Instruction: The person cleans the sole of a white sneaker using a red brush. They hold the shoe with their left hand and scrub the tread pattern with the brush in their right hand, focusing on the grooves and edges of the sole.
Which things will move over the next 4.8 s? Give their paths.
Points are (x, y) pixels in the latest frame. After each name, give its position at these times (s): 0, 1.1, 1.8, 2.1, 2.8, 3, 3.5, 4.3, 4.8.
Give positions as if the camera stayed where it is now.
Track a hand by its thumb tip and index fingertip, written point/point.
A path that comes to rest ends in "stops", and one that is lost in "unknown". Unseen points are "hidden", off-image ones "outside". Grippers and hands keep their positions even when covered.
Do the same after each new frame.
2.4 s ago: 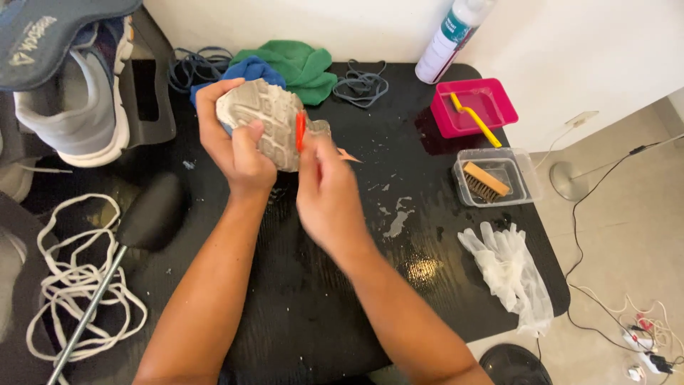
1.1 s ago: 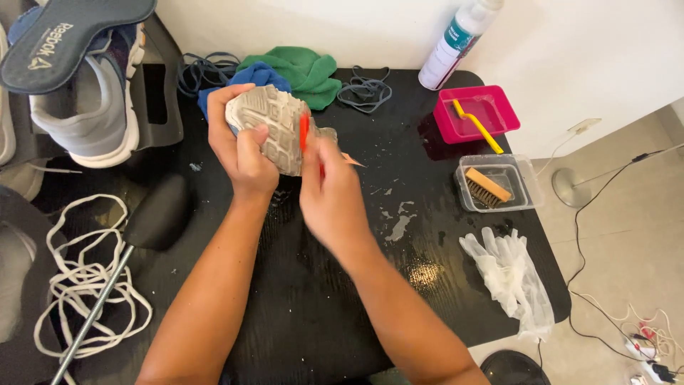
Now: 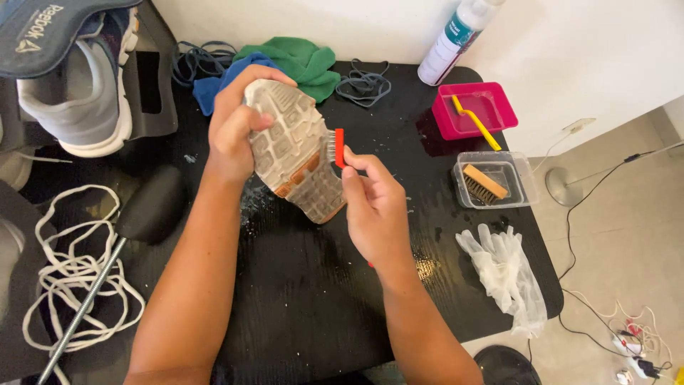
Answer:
white sneaker with gray and orange sole: (297, 153) (312, 133) (308, 131) (303, 129) (310, 143) (300, 161) (304, 171) (318, 142) (305, 140)
red brush: (340, 156) (337, 120) (330, 135) (326, 136) (337, 108) (346, 113) (338, 159) (340, 184) (333, 151)
left hand: (266, 124)/(290, 87) (290, 120)/(302, 97) (279, 118)/(294, 95) (268, 114)/(289, 86) (280, 119)/(302, 104) (264, 101)/(297, 96) (288, 121)/(320, 108) (289, 117)/(299, 87) (303, 120)/(292, 89)
right hand: (348, 171)/(337, 169) (342, 131)/(337, 130) (336, 150)/(326, 148) (332, 152)/(322, 149) (343, 125)/(332, 116) (354, 137)/(348, 115) (344, 177)/(335, 166) (349, 202)/(338, 182) (342, 171)/(329, 155)

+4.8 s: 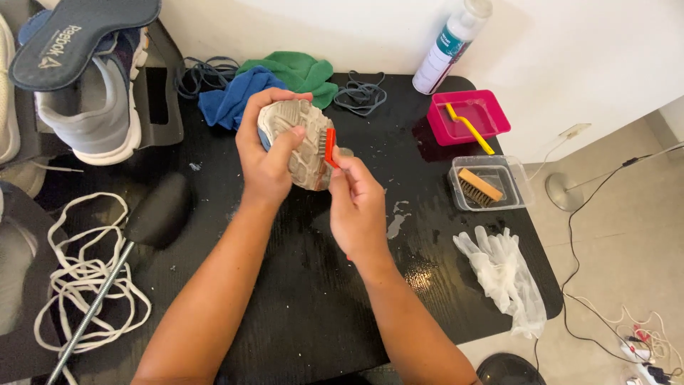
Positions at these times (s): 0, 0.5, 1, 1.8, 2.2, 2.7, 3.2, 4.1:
white sneaker with gray and orange sole: (303, 143) (301, 142) (287, 137) (289, 136) (285, 134) (289, 138) (294, 143) (311, 148)
red brush: (330, 154) (321, 159) (294, 181) (308, 143) (301, 153) (303, 174) (321, 133) (322, 156)
left hand: (301, 125)/(291, 96) (287, 133)/(274, 110) (254, 125)/(240, 99) (269, 129)/(253, 102) (256, 123)/(243, 96) (261, 123)/(251, 98) (285, 130)/(276, 103) (298, 133)/(292, 110)
right hand: (339, 173)/(327, 158) (328, 180)/(318, 171) (302, 209)/(292, 197) (310, 161)/(305, 147) (304, 174)/(295, 159) (310, 199)/(301, 190) (324, 148)/(316, 142) (332, 174)/(316, 166)

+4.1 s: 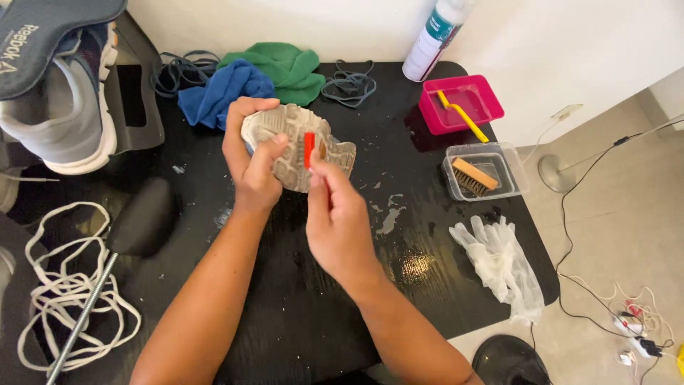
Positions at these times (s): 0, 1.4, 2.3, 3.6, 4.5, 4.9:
white sneaker with gray and orange sole: (296, 149) hidden (254, 165) (277, 168) (273, 162) (274, 161)
red brush: (309, 156) (533, 161) (286, 131) (309, 111) (299, 107) (309, 114)
right hand: (320, 174)/(303, 166) (542, 170)/(528, 164) (299, 162)/(288, 143) (323, 149)/(309, 138) (312, 137)/(303, 129) (328, 145)/(313, 124)

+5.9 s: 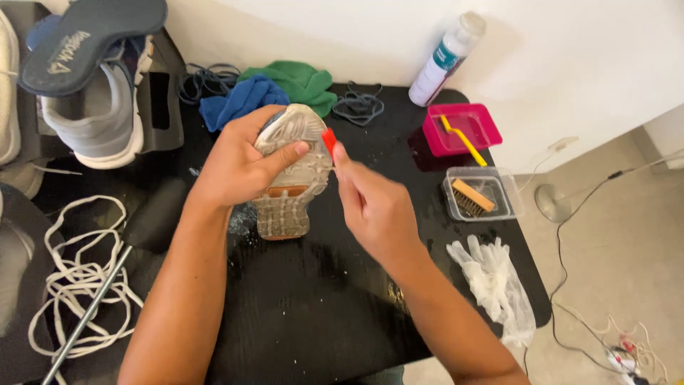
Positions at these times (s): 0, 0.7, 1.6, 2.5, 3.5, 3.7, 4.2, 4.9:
red brush: (330, 142) (329, 156) (321, 112) (331, 164) (304, 126) (305, 109) (310, 123) (317, 146)
left hand: (310, 140)/(305, 121) (294, 144)/(292, 122) (315, 144)/(308, 116) (307, 164)/(309, 126) (297, 142)/(290, 99) (297, 138)/(289, 98) (292, 142)/(292, 110) (290, 136)/(291, 116)
right hand: (341, 171)/(328, 154) (342, 183)/(332, 163) (332, 147)/(323, 125) (336, 189)/(330, 172) (309, 151)/(306, 125) (309, 145)/(306, 118) (314, 158)/(308, 131) (323, 170)/(320, 146)

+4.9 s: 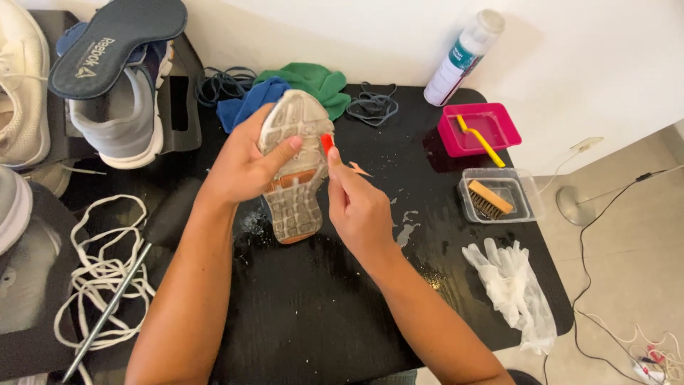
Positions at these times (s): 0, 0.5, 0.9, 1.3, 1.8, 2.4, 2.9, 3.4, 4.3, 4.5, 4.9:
white sneaker with gray and orange sole: (296, 166) (298, 165) (301, 169) (304, 176) (308, 181) (308, 177) (298, 129) (295, 122) (293, 126) (303, 138) (293, 131)
red brush: (328, 145) (325, 139) (339, 126) (332, 122) (343, 125) (350, 137) (339, 125) (338, 123) (337, 130) (337, 124) (336, 132)
left hand: (301, 136)/(302, 115) (304, 141)/(307, 122) (306, 152)/(310, 132) (312, 167)/(319, 145) (315, 171)/(324, 149) (311, 163)/(319, 127) (299, 137)/(309, 94) (299, 112)/(298, 86) (289, 100)/(286, 76) (312, 122)/(314, 95) (298, 115)/(300, 88)
right hand: (334, 169)/(330, 146) (336, 166)/(329, 143) (350, 159)/(338, 139) (343, 154)/(330, 140) (354, 153)/(343, 145) (360, 170)/(351, 151) (356, 141)/(344, 142) (344, 130)/(340, 150) (344, 136)/(346, 161) (344, 133)/(342, 155) (344, 141)/(346, 168)

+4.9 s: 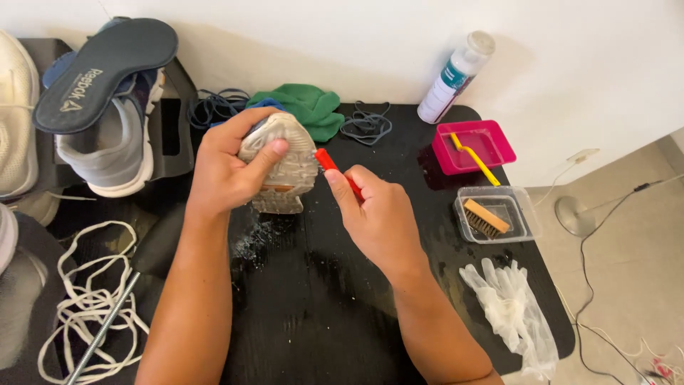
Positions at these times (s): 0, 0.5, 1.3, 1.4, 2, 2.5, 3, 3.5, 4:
white sneaker with gray and orange sole: (283, 164) (304, 168) (293, 174) (292, 173) (289, 169) (286, 170) (279, 164) (282, 171) (283, 170)
red brush: (327, 164) (352, 146) (322, 149) (331, 162) (322, 159) (314, 145) (316, 149) stops
left hand: (289, 148)/(290, 121) (314, 159)/(313, 130) (304, 155)/(305, 127) (305, 155)/(304, 127) (303, 152)/(301, 122) (300, 149)/(298, 122) (288, 146)/(286, 121) stops
right hand: (335, 173)/(338, 199) (362, 160)/(358, 171) (340, 179)/(328, 162) (341, 189)/(331, 170) (330, 187)/(324, 164) (326, 172)/(317, 147) (328, 171)/(318, 147) (326, 171)/(313, 155) (327, 179)/(316, 155)

